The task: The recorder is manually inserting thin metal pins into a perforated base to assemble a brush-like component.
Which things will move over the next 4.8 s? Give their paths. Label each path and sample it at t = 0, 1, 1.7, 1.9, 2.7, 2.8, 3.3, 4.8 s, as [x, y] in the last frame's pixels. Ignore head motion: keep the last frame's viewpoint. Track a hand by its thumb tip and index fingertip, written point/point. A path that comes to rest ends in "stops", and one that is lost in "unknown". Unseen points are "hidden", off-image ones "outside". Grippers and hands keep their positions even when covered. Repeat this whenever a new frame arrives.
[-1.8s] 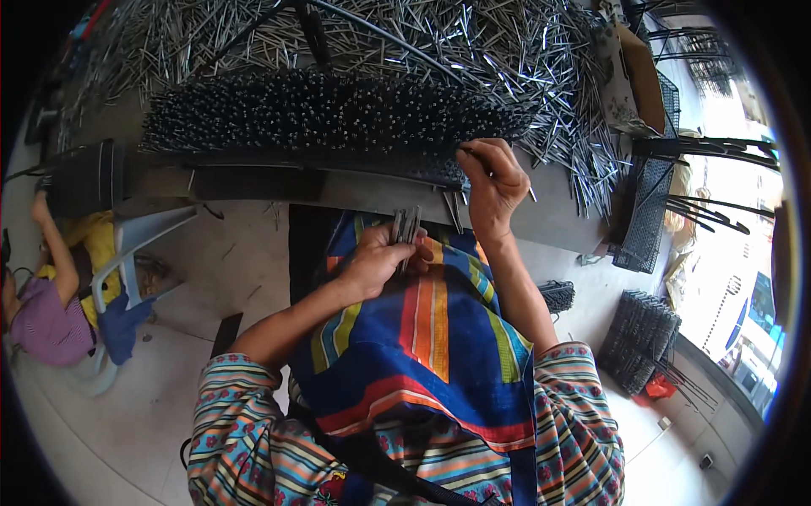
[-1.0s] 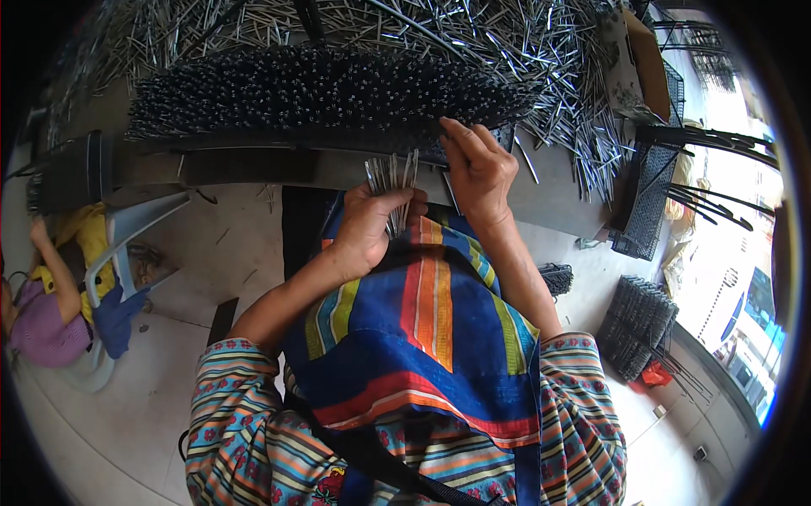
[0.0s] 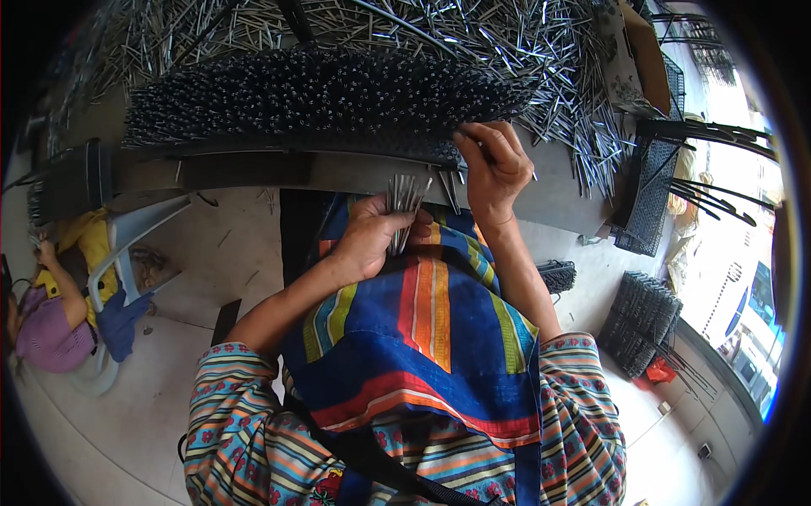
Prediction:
small bunch of metal pins: [403, 205] [390, 200] [380, 200] [379, 201] [386, 203] [384, 202] [382, 203] [391, 209]
left hand: [413, 215]/[421, 205] [411, 199]/[418, 192] [388, 207]/[396, 194] [387, 210]/[394, 197] [396, 207]/[404, 197] [395, 204]/[404, 194] [390, 202]/[400, 194] [397, 201]/[409, 192]
right hand: [461, 136]/[465, 129] [422, 176]/[423, 176] [414, 137]/[413, 126] [404, 146]/[403, 136] [399, 179]/[401, 172] [401, 176]/[403, 172] [435, 131]/[436, 124] [456, 133]/[459, 128]

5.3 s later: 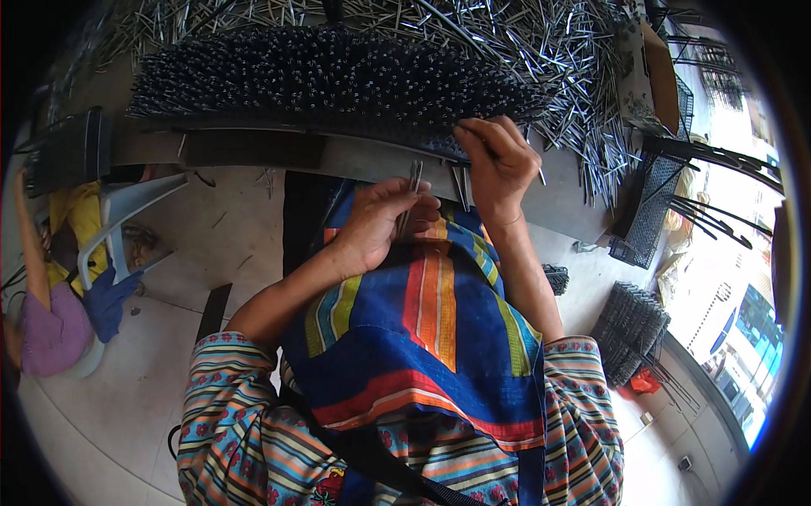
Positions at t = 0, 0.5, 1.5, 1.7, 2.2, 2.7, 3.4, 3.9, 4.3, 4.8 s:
small bunch of metal pins: [412, 194] [422, 193] [443, 196] hidden hidden hidden hidden hidden hidden hidden
left hand: [415, 193]/[428, 186] [424, 195]/[438, 189] [428, 207]/[439, 203] [425, 200]/[431, 199] [417, 196]/[424, 195] [430, 200]/[436, 192] outside outside outside outside
right hand: [461, 131]/[463, 122] [462, 148]/[461, 128] [440, 176]/[444, 181] [480, 153]/[482, 153] [476, 140]/[482, 133] [474, 152]/[485, 138] [497, 172]/[498, 163] [495, 176]/[496, 166] stops

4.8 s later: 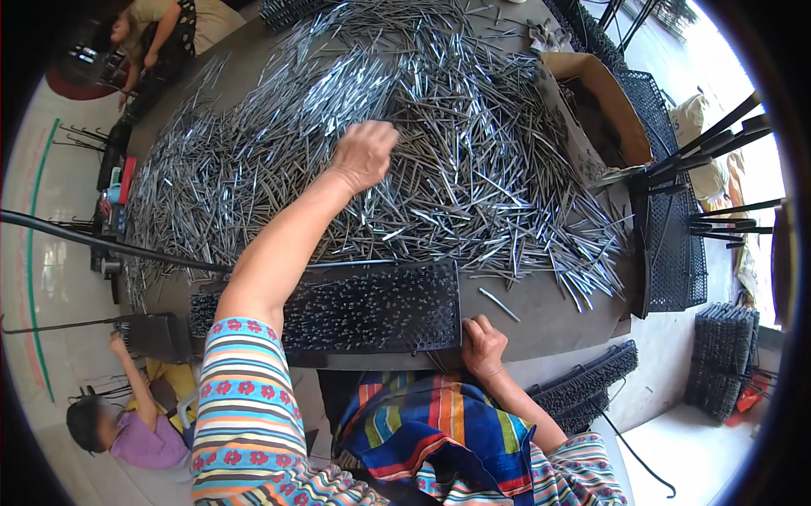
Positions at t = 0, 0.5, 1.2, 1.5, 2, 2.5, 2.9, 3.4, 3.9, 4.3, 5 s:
large bunch of metal pins: hidden hidden [406, 170] [420, 182] [447, 155] [481, 184] [527, 236] [538, 283] [534, 295] [530, 274] [521, 322]
left hand: [376, 156]/[390, 136] [393, 175]/[414, 153] [393, 164]/[415, 156] [414, 169]/[423, 164] [462, 133]/[456, 130] [517, 214]/[510, 195] [545, 266]/[538, 266] [544, 292]/[535, 268] [540, 295]/[531, 267] [544, 279]/[522, 248] [539, 340]/[546, 327]
right hand: [465, 330]/[462, 324] [466, 331]/[462, 323] [466, 332]/[461, 325] [464, 330]/[461, 324] [520, 252]/[518, 239] [531, 208]/[510, 201] [553, 265]/[536, 262] [558, 272]/[532, 266] [539, 303]/[537, 281] [552, 289]/[559, 264] [573, 292]/[519, 275]

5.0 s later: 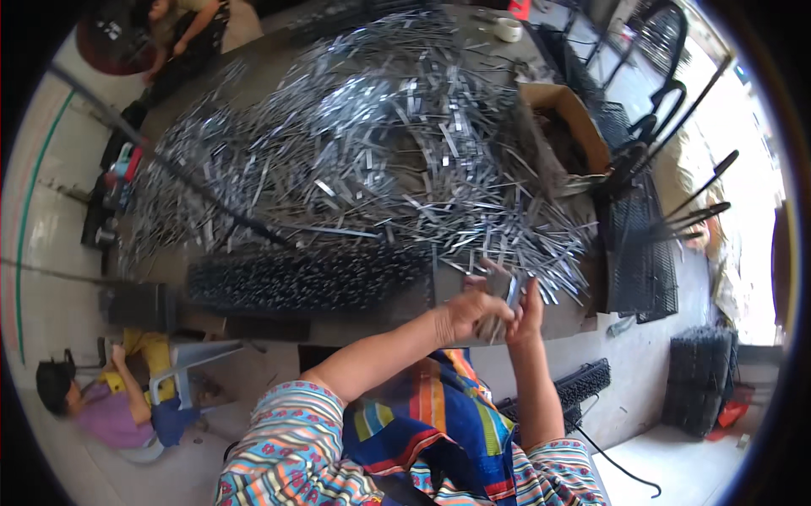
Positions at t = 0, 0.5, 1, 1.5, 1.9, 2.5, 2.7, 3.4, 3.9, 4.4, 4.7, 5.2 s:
large bunch of metal pins: [499, 301] [436, 386] [389, 335] [397, 346] [393, 345] [407, 340] stops
thin metal pin: hidden hidden hidden hidden [440, 315] [432, 276] hidden hidden hidden hidden hidden hidden
thin metal pin: hidden hidden hidden hidden hidden hidden hidden hidden hidden hidden [434, 312] [435, 278]
left hand: [514, 314]/[521, 305] [443, 411]/[456, 404] [402, 350]/[405, 335] [413, 358]/[414, 340] [411, 354]/[410, 343] [423, 355]/[423, 348] stops
right hand: [546, 277]/[499, 264] [444, 353]/[423, 360] [424, 331]/[419, 334] [419, 331]/[422, 339] [453, 307]/[451, 307] [445, 276]/[444, 270] [444, 276]/[445, 268] [440, 288]/[442, 275] [437, 272]/[438, 267] [419, 323]/[425, 324] [445, 300]/[445, 300] [444, 278]/[444, 271]

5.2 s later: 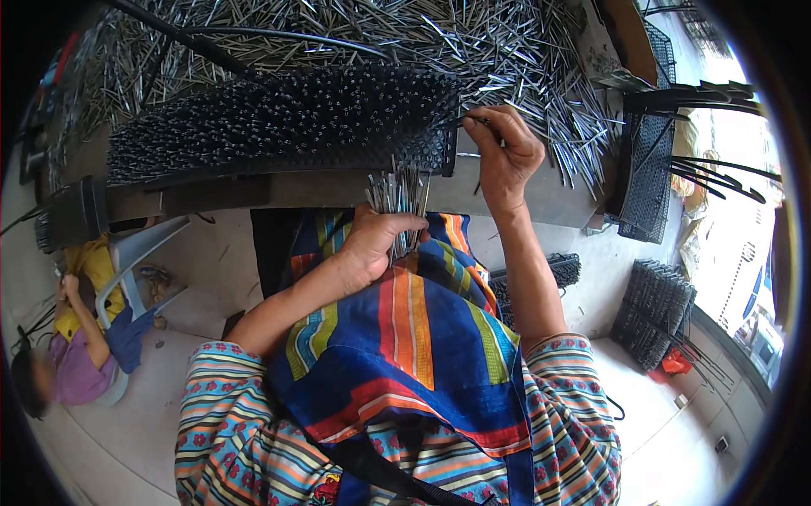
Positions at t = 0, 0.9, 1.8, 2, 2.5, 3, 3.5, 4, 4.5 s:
large bunch of metal pins: [400, 204] [397, 204] [384, 205] stops
thin metal pin: hidden hidden [430, 180] [440, 133] hidden hidden hidden hidden hidden
left hand: [423, 225]/[417, 213] [419, 226]/[417, 211] [406, 222]/[404, 205] [405, 220]/[403, 204] [408, 226]/[409, 206] [409, 221]/[406, 204] stops
right hand: [468, 123]/[471, 114] [451, 118]/[452, 106] [441, 160]/[442, 160] [448, 132]/[450, 126] [428, 141]/[428, 130] [430, 137]/[429, 126] [426, 133]/[426, 122] [429, 120]/[430, 113] [440, 122]/[436, 111]

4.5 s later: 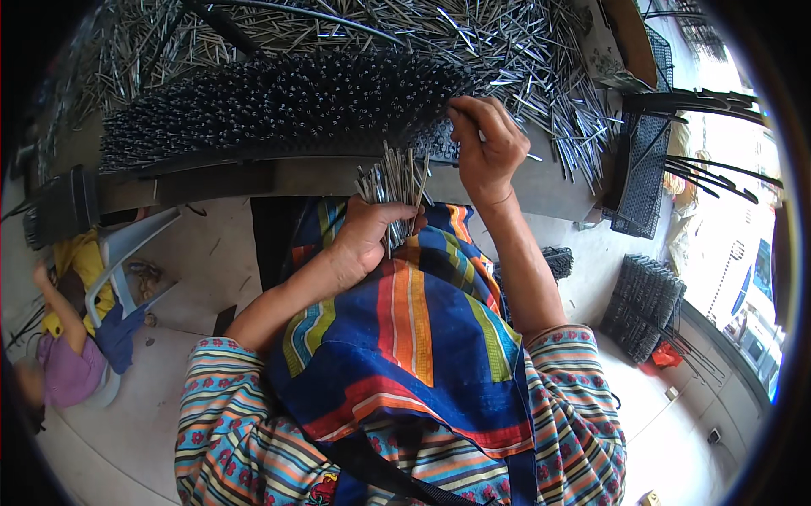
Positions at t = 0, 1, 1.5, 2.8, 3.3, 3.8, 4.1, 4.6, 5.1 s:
thin metal pin: hidden hidden hidden hidden hidden [432, 198] [425, 200] [450, 125] hidden
right hand: [457, 112]/[454, 102] [479, 120]/[481, 114] [457, 115]/[459, 107] [490, 116]/[493, 111] [473, 122]/[478, 113] [428, 182]/[434, 186] [423, 179]/[425, 182] [449, 127]/[453, 117] [437, 122]/[440, 112]

